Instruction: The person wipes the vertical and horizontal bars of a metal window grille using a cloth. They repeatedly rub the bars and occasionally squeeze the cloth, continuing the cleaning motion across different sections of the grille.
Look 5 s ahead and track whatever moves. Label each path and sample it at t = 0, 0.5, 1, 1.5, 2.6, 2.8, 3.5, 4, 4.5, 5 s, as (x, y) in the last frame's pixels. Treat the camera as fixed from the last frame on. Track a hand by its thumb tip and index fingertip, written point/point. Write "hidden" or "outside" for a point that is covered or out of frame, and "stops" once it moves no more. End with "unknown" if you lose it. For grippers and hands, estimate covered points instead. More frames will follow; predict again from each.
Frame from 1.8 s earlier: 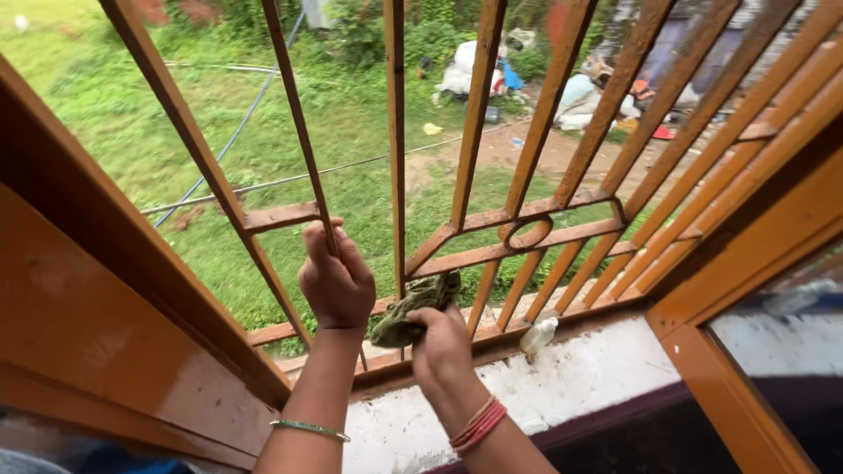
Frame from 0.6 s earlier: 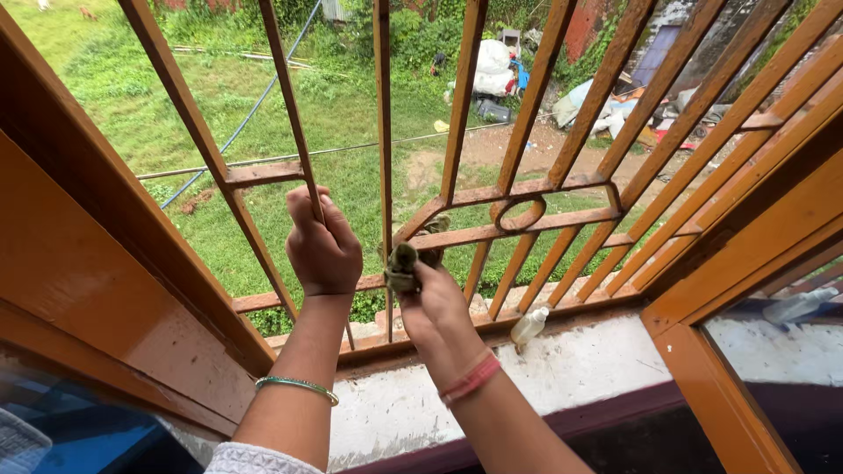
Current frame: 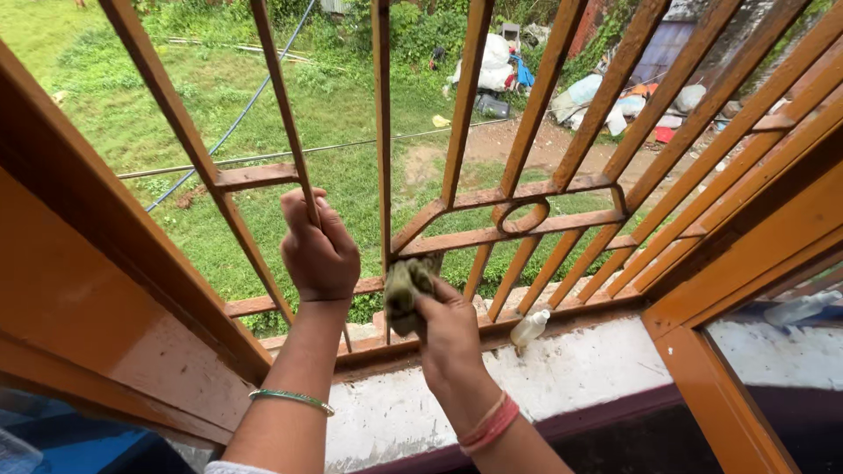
olive green cloth: (407, 292) (396, 295) (391, 298) (391, 298) (399, 341) (394, 346) (425, 267) (406, 293) (413, 327) (444, 282)
left hand: (319, 202)/(318, 197) (317, 205)/(316, 200) (314, 212)/(313, 206) (314, 210)/(315, 204) (306, 206)/(308, 207) (305, 203)/(305, 198) (303, 201)/(302, 195) (306, 202)/(303, 196) (305, 206)/(302, 200) (380, 249)/(349, 221)
right hand: (419, 291)/(412, 275) (400, 306)/(387, 301) (403, 298)/(398, 281) (395, 294)/(383, 290) (405, 351)/(400, 352) (400, 366)/(402, 357) (407, 293)/(413, 295) (407, 317)/(405, 307) (425, 362)/(414, 343) (463, 289)/(462, 269)

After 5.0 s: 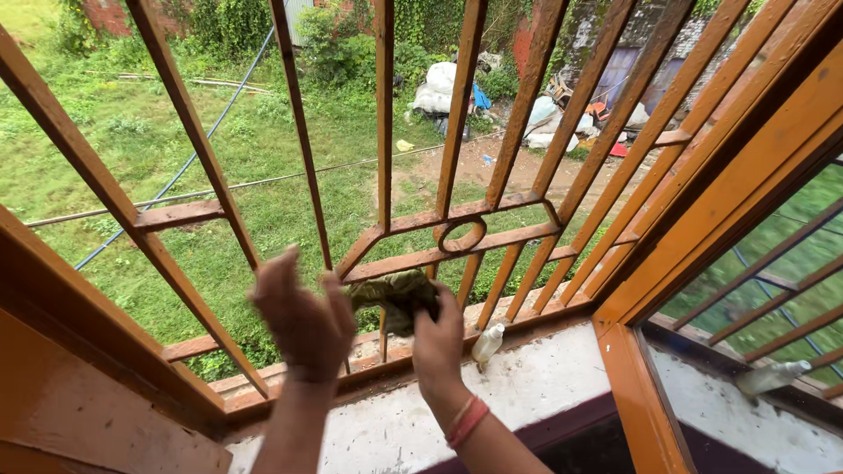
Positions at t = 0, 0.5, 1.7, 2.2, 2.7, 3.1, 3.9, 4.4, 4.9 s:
olive green cloth: (399, 298) (380, 309) (383, 325) (381, 319) (375, 346) (399, 337) (423, 280) (427, 282) (426, 331)
left hand: (328, 269)/(295, 243) (336, 262)/(337, 263) (343, 266)/(340, 267) (344, 263)/(342, 264) (343, 262)/(340, 263) (365, 314)/(349, 317) (423, 289)/(421, 275) (453, 268)/(448, 273) (440, 339)/(413, 311)
right hand: (417, 303)/(416, 284) (395, 321)/(381, 295) (402, 333)/(388, 317) (400, 320)/(390, 298) (404, 352)/(392, 335) (423, 350)/(415, 332) (507, 217)/(508, 205) (494, 186)/(503, 194) (493, 191)/(503, 184)

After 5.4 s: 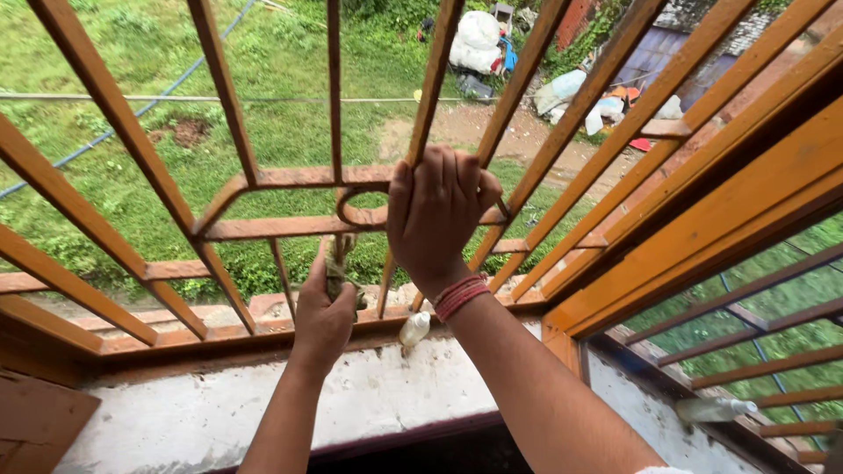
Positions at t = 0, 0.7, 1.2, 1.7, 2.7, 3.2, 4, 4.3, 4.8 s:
olive green cloth: (340, 273) (340, 274) (338, 278) (341, 282) (325, 272) (316, 254) (323, 231) (323, 279) (385, 327)
small clear spray bottle: (414, 329) (414, 329) (414, 329) (414, 329) (414, 329) (414, 329) (414, 329) (414, 329) (438, 330)
left hand: (351, 287)/(336, 241) (356, 287)/(343, 245) (347, 290)/(343, 254) (354, 299)/(338, 252) (386, 302)/(403, 278) (354, 281)/(344, 260) (354, 275)/(343, 272) (348, 324)/(348, 298) (374, 300)/(380, 305)
right hand: (403, 163)/(418, 158) (400, 161)/(419, 150) (395, 164)/(418, 148) (400, 164)/(420, 150) (401, 167)/(420, 148) (400, 169)/(417, 156) (399, 168)/(419, 154) (444, 232)/(436, 210) (451, 330)/(432, 309)

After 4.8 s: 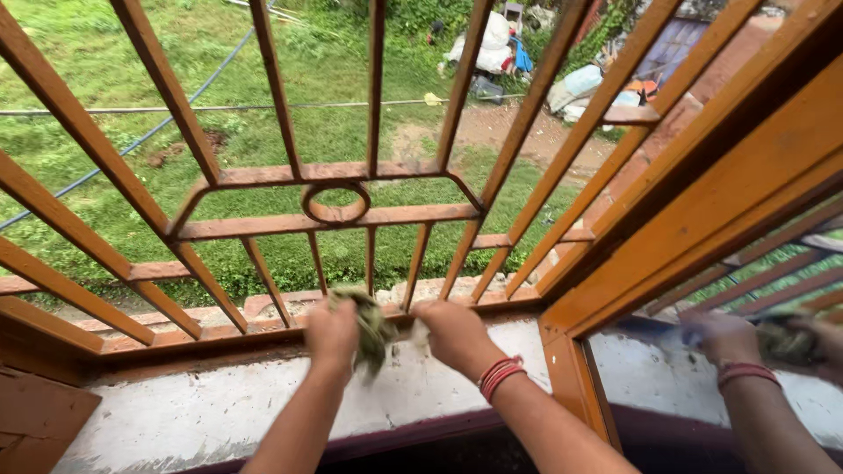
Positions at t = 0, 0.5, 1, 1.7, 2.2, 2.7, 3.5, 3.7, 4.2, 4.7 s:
olive green cloth: (365, 329) (367, 253) (367, 262) (365, 280) (365, 289) (366, 265) (381, 259) (338, 245) (337, 271) (337, 257)
small clear spray bottle: (420, 330) (449, 313) (457, 322) stops
left hand: (353, 302)/(360, 307) (380, 246)/(372, 241) (380, 264)/(380, 257) (378, 285)/(370, 261) (379, 299)/(365, 276) (381, 264)/(360, 235) (410, 285)/(418, 268) (363, 266)/(377, 235) (365, 302)/(364, 284) (376, 281)/(373, 250)
right hand: (431, 330)/(412, 309) (444, 290)/(444, 270) (420, 181)/(407, 130) (437, 181)/(412, 153) (439, 185)/(417, 154) (441, 186)/(418, 157) (442, 185)/(416, 161) (443, 185)/(416, 158) stops

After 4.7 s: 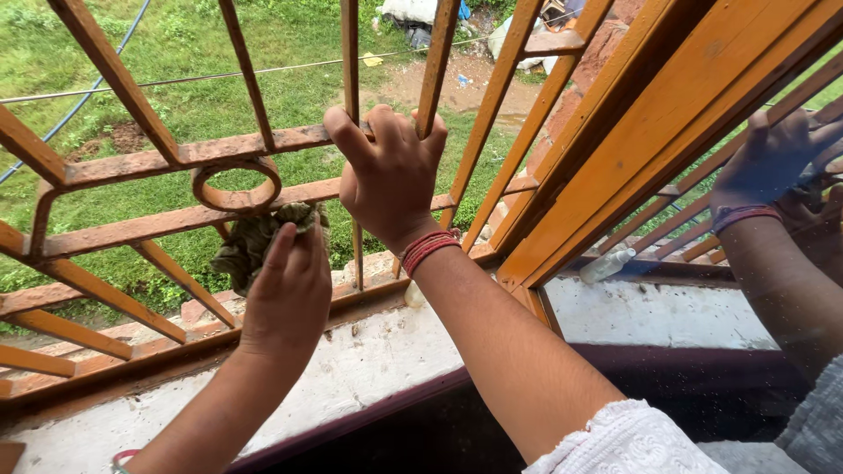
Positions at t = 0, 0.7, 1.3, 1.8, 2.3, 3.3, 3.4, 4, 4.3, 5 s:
olive green cloth: (263, 244) (293, 292) (358, 265) (355, 234) (366, 249) (373, 278) (376, 270) (376, 280) (375, 279) (377, 292)
left hand: (313, 264)/(305, 231) (334, 320)/(334, 302) (324, 246)/(325, 237) (337, 207)/(327, 199) (325, 211)/(343, 189) (340, 254)/(336, 236) (336, 238)/(335, 213) (340, 243)/(354, 226) (340, 249)/(340, 230) (341, 266)/(342, 251)
right hand: (370, 143)/(329, 113) (369, 146)/(326, 114) (377, 155)/(315, 112) (390, 171)/(315, 99) (384, 189)/(321, 124) stops

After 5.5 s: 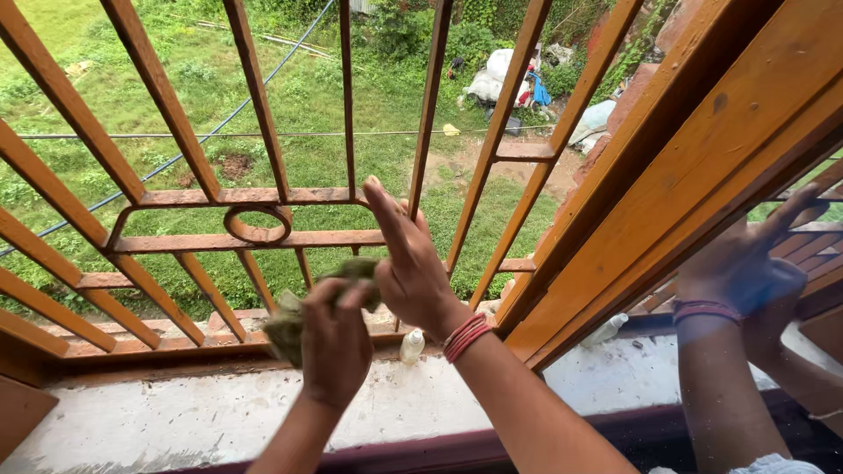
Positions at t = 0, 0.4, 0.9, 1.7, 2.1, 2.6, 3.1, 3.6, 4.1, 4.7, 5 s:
olive green cloth: (316, 312) (304, 297) (315, 361) (407, 273) (407, 269) (404, 273) (394, 301) (411, 293) (391, 286) (398, 324) (397, 312)
left hand: (365, 298)/(366, 277) (368, 282)/(371, 262) (369, 322)/(375, 312) (382, 245)/(381, 233) (378, 250)/(385, 239) (373, 261)/(377, 249) (373, 278)/(372, 263) (396, 268)/(396, 258) (400, 280)/(391, 267) (398, 309)/(393, 302) (400, 308)/(394, 297)
right hand: (387, 255)/(373, 181) (391, 246)/(365, 196) (421, 258)/(417, 232) (394, 209)/(397, 199) (396, 213)/(399, 201) (395, 212)/(397, 199) (395, 213)/(401, 203) (395, 215)/(397, 202) (417, 262)/(415, 232) (429, 300)/(418, 259) (429, 300)/(420, 258)

